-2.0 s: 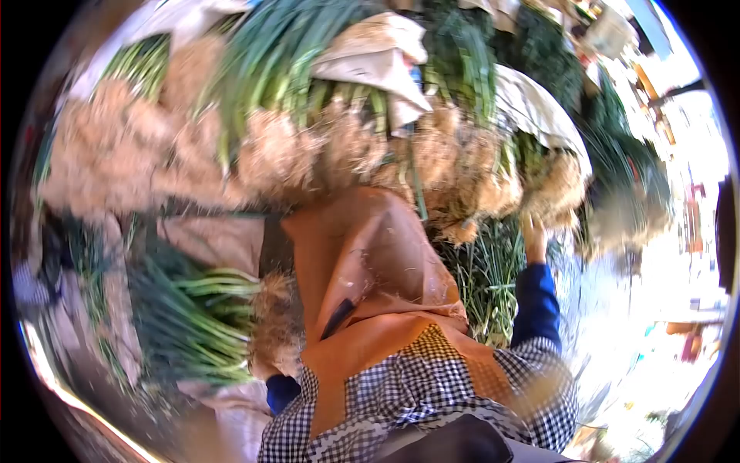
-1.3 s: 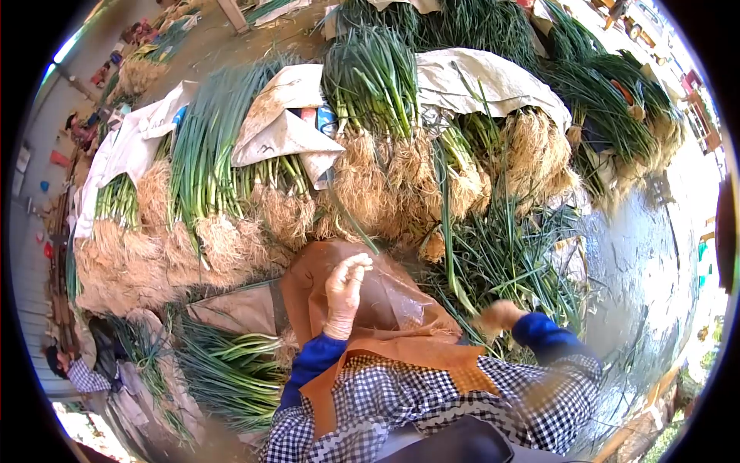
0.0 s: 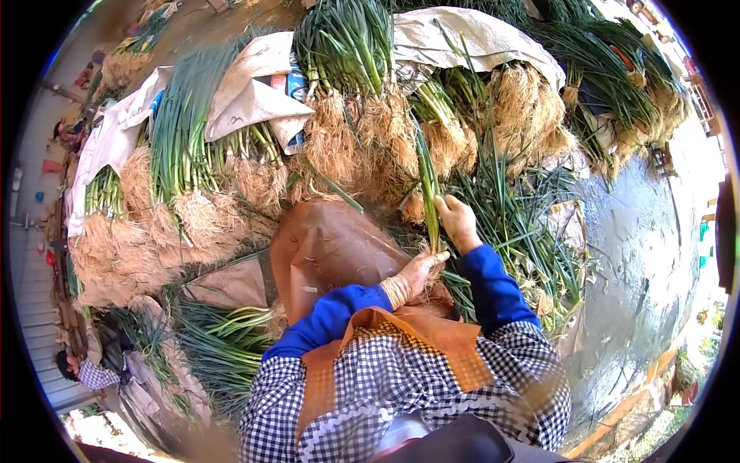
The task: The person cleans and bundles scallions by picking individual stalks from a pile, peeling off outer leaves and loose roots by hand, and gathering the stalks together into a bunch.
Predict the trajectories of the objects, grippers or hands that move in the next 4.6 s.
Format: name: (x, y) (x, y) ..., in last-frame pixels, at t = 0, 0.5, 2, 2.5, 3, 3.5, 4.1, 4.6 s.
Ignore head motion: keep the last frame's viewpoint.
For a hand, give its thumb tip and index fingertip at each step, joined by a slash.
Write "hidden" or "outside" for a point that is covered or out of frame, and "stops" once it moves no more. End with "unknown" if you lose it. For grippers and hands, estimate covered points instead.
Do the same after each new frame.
left hand: (443, 253)/(446, 248) (438, 256)/(443, 251) (419, 245)/(423, 248) (424, 246)/(427, 248) (435, 251)/(432, 247) (437, 256)/(431, 244) (437, 261)/(440, 241) (423, 246)/(428, 242)
right hand: (438, 200)/(444, 211) (448, 200)/(446, 205) (424, 244)/(420, 240) (435, 215)/(432, 200) (461, 233)/(462, 224) (468, 294)/(466, 294) (493, 298)/(502, 298) (461, 225)/(458, 231)

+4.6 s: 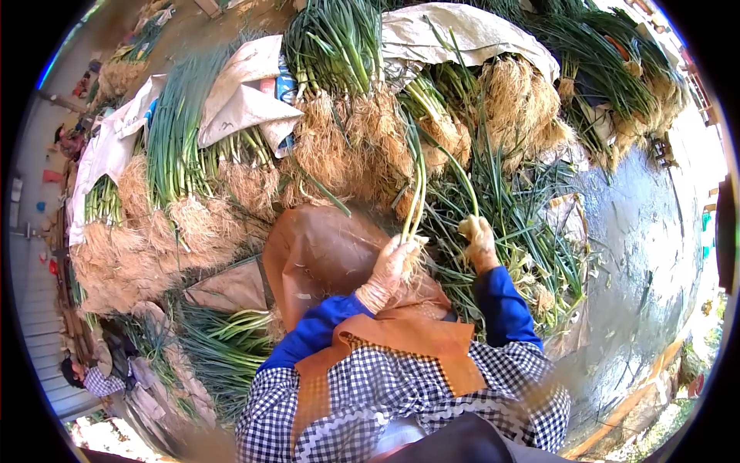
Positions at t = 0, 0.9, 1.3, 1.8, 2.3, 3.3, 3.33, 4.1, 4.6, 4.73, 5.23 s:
large bunch of scallions: (417, 179) (442, 185) (431, 187) (424, 188) (433, 192) (434, 191) (434, 189) (338, 218) hidden (87, 182) (325, 190)
left hand: (415, 245)/(421, 241) (446, 257)/(450, 252) (442, 261)/(443, 253) (443, 261)/(443, 256) (436, 260)/(438, 251) (444, 266)/(448, 257) (445, 266)/(449, 257) (305, 330)/(327, 330) (67, 343)/(75, 351) (151, 218)/(149, 207) (428, 240)/(432, 232)
right hand: (455, 223)/(452, 229) (463, 249)/(448, 237) (442, 185)/(448, 181) (429, 208)/(437, 197) (489, 282)/(495, 277) (459, 235)/(462, 238) (459, 234)/(464, 234) (430, 177)/(394, 187) (387, 91)/(390, 90) (410, 104)/(418, 91) (429, 222)/(423, 214)

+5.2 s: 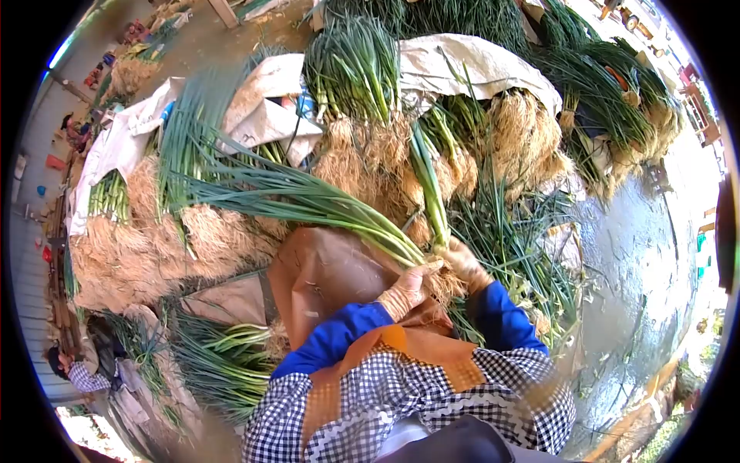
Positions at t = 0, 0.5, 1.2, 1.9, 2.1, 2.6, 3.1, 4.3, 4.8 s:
large bunch of scallions: (341, 211) (357, 211) (363, 217) (371, 215) (363, 210) (370, 217) (370, 214) (355, 212) (365, 217)
left hand: (437, 263)/(441, 255) (442, 273)/(441, 270) (434, 267)/(434, 266) (424, 266)/(431, 263) (419, 268)/(426, 265) (421, 267)/(428, 262) (409, 261)/(421, 262) (427, 272)/(436, 258) (426, 265)/(434, 261)
right hand: (439, 246)/(433, 239) (424, 203)/(446, 196) (517, 281)/(524, 278) (466, 230)/(445, 234) (431, 215)/(414, 224) (473, 269)/(474, 260) (434, 255)/(438, 263) (445, 140)/(459, 135) (432, 252)/(443, 258)

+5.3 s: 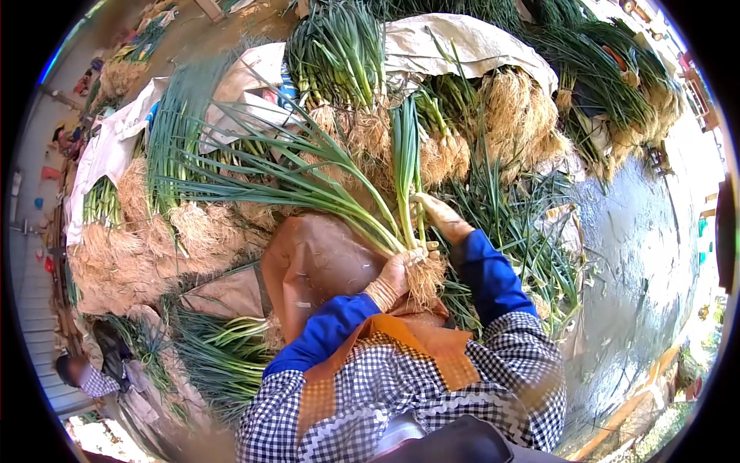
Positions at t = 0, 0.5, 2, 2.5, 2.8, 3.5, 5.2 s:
large bunch of scallions: (356, 199) (357, 199) (372, 206) (369, 205) (376, 200) (377, 205) (404, 226)
left hand: (416, 249)/(428, 244) (415, 252)/(428, 249) (421, 259)/(427, 251) (412, 259)/(424, 259) (405, 265)/(428, 248) (421, 265)/(425, 257) (436, 283)/(450, 279)
right hand: (421, 199)/(413, 203) (463, 288)/(467, 283) (499, 264)/(504, 270) (437, 262)/(437, 258) (497, 306)/(500, 299) (419, 201)/(430, 206) (422, 324)/(421, 334)

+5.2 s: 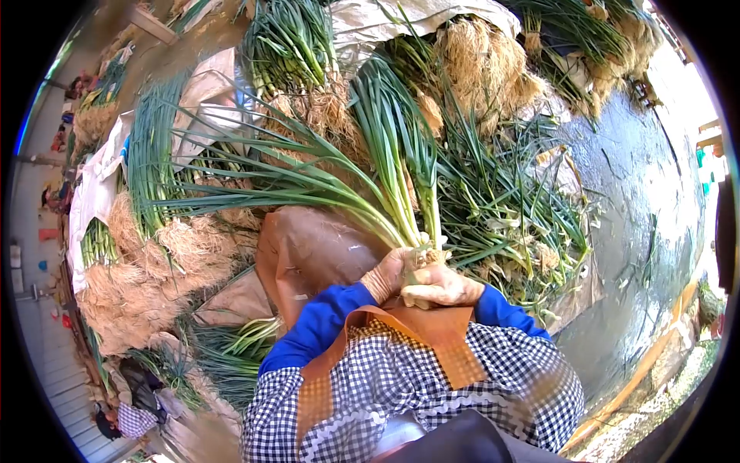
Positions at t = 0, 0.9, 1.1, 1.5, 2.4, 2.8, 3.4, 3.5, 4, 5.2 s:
large bunch of scallions: (376, 194) (371, 201) (360, 204) (363, 210) (355, 215) (376, 205) (382, 212) (389, 214) (384, 245) (288, 279)
left hand: (424, 249)/(439, 242) (419, 233)/(434, 224) (413, 239)/(418, 228) (424, 259)/(432, 246) (413, 251)/(423, 239) (415, 247)/(423, 241) (413, 253)/(422, 236) (415, 255)/(427, 240) (421, 278)/(437, 268) (349, 297)/(370, 278)
right hand: (410, 293)/(413, 304) (585, 239)/(580, 243) (437, 213)/(445, 191) (415, 186)/(417, 176) (482, 234)/(481, 227) (465, 308)/(475, 315) (515, 220)/(519, 219) (502, 224)/(501, 224) (456, 222)/(455, 226) (395, 218)/(390, 201)

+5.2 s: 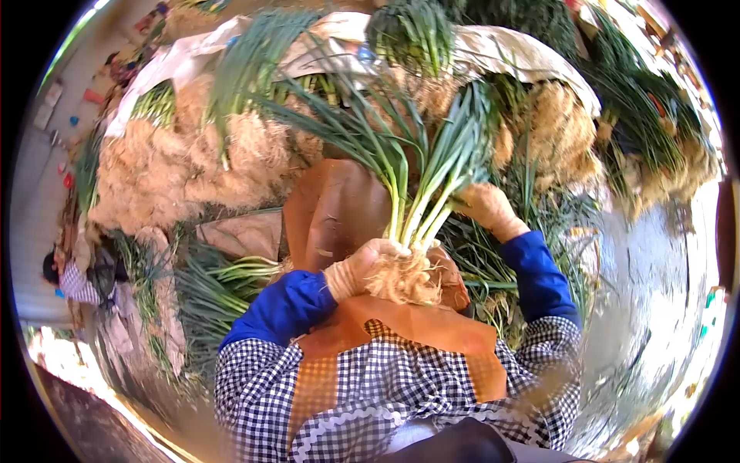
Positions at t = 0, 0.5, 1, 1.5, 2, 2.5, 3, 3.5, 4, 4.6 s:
large bunch of scallions: (410, 174) (180, 265) (122, 336) (198, 342) (208, 303) stops
small bunch of scallions: hidden hidden hidden hidden (481, 131) (481, 131) (476, 140) (475, 153) (470, 148) (477, 155)
left hand: (400, 252)/(423, 246) (171, 337)/(176, 314) (139, 366)/(139, 368) (258, 333)/(254, 340) (264, 313)/(257, 321) (298, 192)/(301, 181) (459, 204)/(462, 195) (452, 200)/(456, 191) (447, 188)/(453, 187) (444, 186)/(455, 189)
right hand: (459, 209)/(461, 194) (519, 219)/(526, 215) (360, 231)/(371, 229) (360, 224)/(370, 222) (512, 214)/(516, 213) (496, 118)/(499, 134) (464, 176)/(461, 186) (512, 214)/(505, 227) (453, 194)/(452, 195) (481, 188)/(488, 190)

